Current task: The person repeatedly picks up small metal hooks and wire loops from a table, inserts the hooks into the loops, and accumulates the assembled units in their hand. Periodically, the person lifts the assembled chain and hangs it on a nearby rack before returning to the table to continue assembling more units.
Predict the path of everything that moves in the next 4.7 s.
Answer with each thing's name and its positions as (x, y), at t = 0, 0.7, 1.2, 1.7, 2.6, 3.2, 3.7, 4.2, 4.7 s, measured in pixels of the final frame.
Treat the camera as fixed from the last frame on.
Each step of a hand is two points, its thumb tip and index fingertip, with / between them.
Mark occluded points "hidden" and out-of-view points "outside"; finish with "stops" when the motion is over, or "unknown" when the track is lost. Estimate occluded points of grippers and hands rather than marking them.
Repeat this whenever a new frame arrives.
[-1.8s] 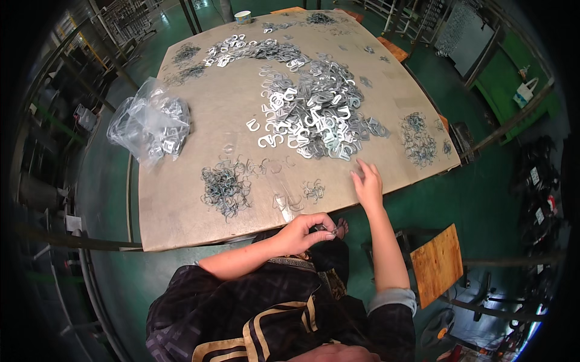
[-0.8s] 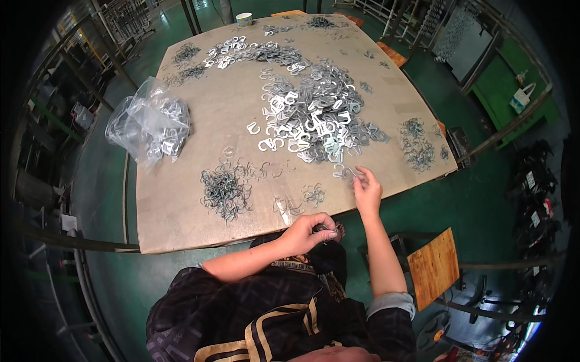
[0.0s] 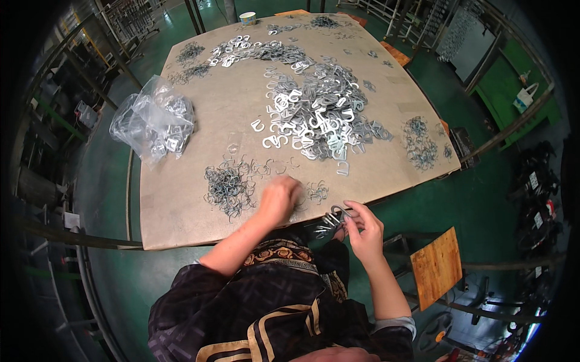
flat metal hook: (343, 168) (343, 168) (343, 168) (343, 168) (334, 209) hidden hidden hidden hidden
left hand: (298, 192)/(297, 190) (319, 203)/(319, 200) (332, 222)/(334, 219) (334, 238)/(336, 235) (327, 227)/(326, 223) (270, 173)/(272, 161) (309, 181)/(311, 178) (322, 184)/(324, 181) (338, 222)/(337, 217)
right hand: (347, 218)/(346, 203) (343, 224)/(349, 205) (336, 227)/(343, 207) (341, 176)/(356, 168) (335, 213)/(335, 200) (344, 222)/(344, 210) (342, 224)/(342, 210) (342, 225)/(347, 206) (337, 225)/(345, 204)

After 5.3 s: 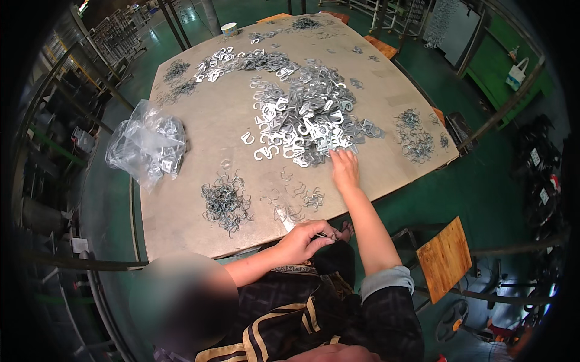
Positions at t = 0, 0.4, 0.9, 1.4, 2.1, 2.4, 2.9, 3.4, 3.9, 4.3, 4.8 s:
chain of metal hooks and wire loops: (327, 236) (327, 226) (326, 229) (333, 226) (335, 229) (332, 225) (327, 228) (329, 238) (324, 236) (323, 238) (322, 228)
flat metal hook: (337, 151) (335, 197) (333, 218) hidden hidden hidden hidden hidden hidden hidden hidden
flat metal hook: hidden hidden hidden hidden hidden hidden hidden hidden (328, 160) (328, 157) (328, 201)
left hand: (331, 240)/(329, 238) (330, 231)/(329, 228) (326, 231)/(326, 228) (295, 195)/(294, 194) (297, 197)/(295, 197) (302, 193)/(300, 192) (327, 231)/(325, 227) (326, 241)/(324, 241) (326, 241)/(325, 239) (329, 241)/(328, 239) (324, 231)/(323, 227)
right hand: (333, 162)/(331, 150) (338, 203)/(338, 189) (338, 224)/(338, 213) (342, 225)/(341, 215) (340, 226)/(339, 216) (339, 227)/(342, 211) (329, 233)/(334, 213) (328, 179)/(329, 168) (324, 165)/(325, 155) (325, 164)/(329, 153) (332, 204)/(333, 199)

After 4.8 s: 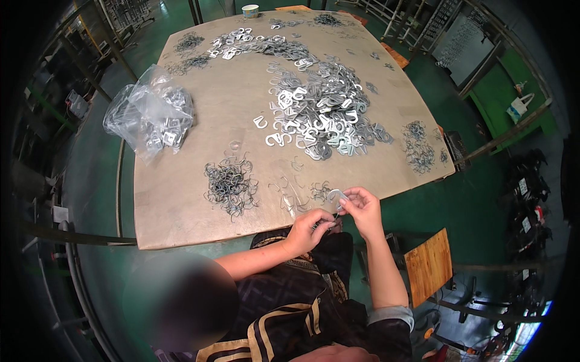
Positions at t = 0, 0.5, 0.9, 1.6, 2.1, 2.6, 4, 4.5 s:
chain of metal hooks and wire loops: (328, 222) (329, 227) (327, 231) (328, 224) (321, 223) (323, 219) (328, 231) (331, 234)
flat metal hook: (337, 196) (336, 213) (335, 221) hidden hidden hidden hidden hidden
left hand: (330, 225)/(330, 221) (330, 232)/(330, 227) (326, 234)/(328, 230) (294, 189)/(295, 188) (273, 189)/(272, 187) (310, 211)/(310, 208) (332, 236)/(331, 232) (334, 237)/(335, 234)
right hand: (340, 200)/(342, 195) (340, 217)/(342, 212) (340, 224)/(342, 220) (339, 226)/(341, 221) (332, 226)/(334, 215) (329, 224)/(334, 210) (325, 161)/(329, 154) (315, 168)/(325, 152)

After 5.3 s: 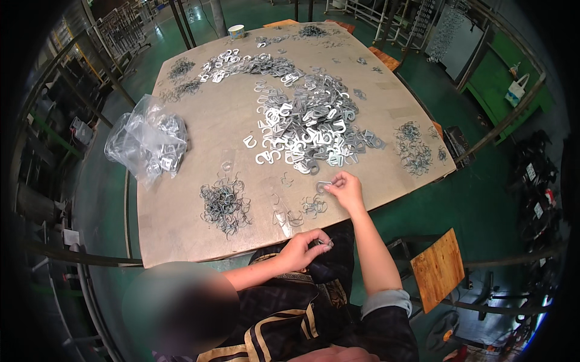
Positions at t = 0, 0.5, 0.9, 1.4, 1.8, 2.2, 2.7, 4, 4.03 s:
flat metal hook: (324, 186) (327, 224) hidden hidden hidden hidden hidden hidden hidden
left hand: (327, 248)/(326, 243) (328, 241)/(325, 237) (300, 221)/(302, 216) (282, 199)/(280, 197) (281, 190)/(280, 188) (286, 189)/(283, 186) (314, 221)/(314, 219) (326, 240)/(324, 235) (326, 240)/(325, 235)
right hand: (325, 188)/(332, 183) (332, 227)/(338, 225) (335, 233)/(341, 232) (336, 235)/(342, 234) (334, 234)/(340, 234) (331, 234)/(337, 233) (328, 235)/(334, 229) stops

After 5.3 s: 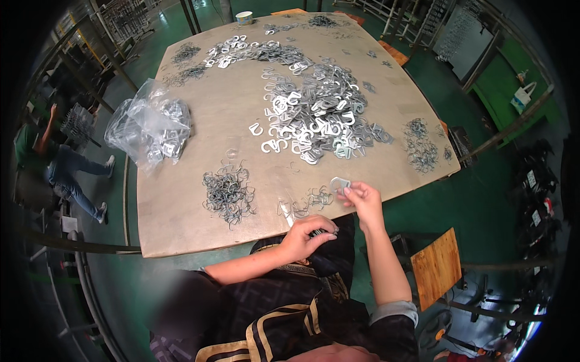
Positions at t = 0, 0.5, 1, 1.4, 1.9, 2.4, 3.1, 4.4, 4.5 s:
chain of metal hooks and wire loops: (324, 233) (327, 231) (333, 230) (333, 228) (337, 229) (334, 240) (338, 243) (339, 228) (338, 227)
flat metal hook: (340, 186) (337, 218) hidden hidden hidden hidden hidden hidden hidden
left hand: (332, 238)/(332, 233) (333, 236)/(331, 229) (289, 172)/(287, 170) (319, 186)/(321, 184) (338, 226)/(340, 224) (337, 245)/(338, 243) (340, 249)/(343, 244) (291, 151)/(280, 138) (300, 159)/(292, 146)
right hand: (343, 190)/(344, 185) (342, 226)/(344, 223) (346, 231)/(349, 228) (347, 227)/(350, 224) (343, 230)/(347, 226) (346, 165)/(352, 158) (341, 162)/(348, 154) (357, 226)/(359, 219) (357, 226)/(360, 219)

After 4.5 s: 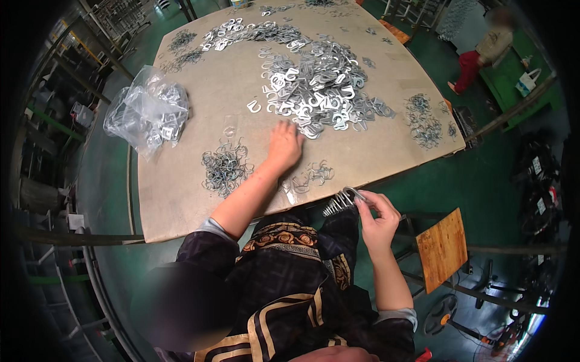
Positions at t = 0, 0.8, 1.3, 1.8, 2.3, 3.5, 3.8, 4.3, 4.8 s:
chain of metal hooks and wire loops: (340, 202) (326, 208) (326, 210) (326, 206) (331, 210) (520, 273) (498, 357) hidden hidden
pile of wire loops: (226, 167) (245, 178) (237, 175) (237, 175) (237, 175) (237, 175) (237, 175) hidden hidden
left hand: (301, 135)/(292, 122) (256, 162)/(258, 156) (224, 144)/(222, 147) (314, 206)/(314, 202) (333, 202)/(334, 199) (326, 184)/(327, 180) (329, 180)/(330, 177) (329, 177)/(330, 175) (328, 174)/(329, 172)
right hand: (359, 200)/(362, 193) (348, 208)/(348, 202) (343, 210)/(345, 203) (337, 210)/(345, 193) (337, 210)/(346, 194) unknown

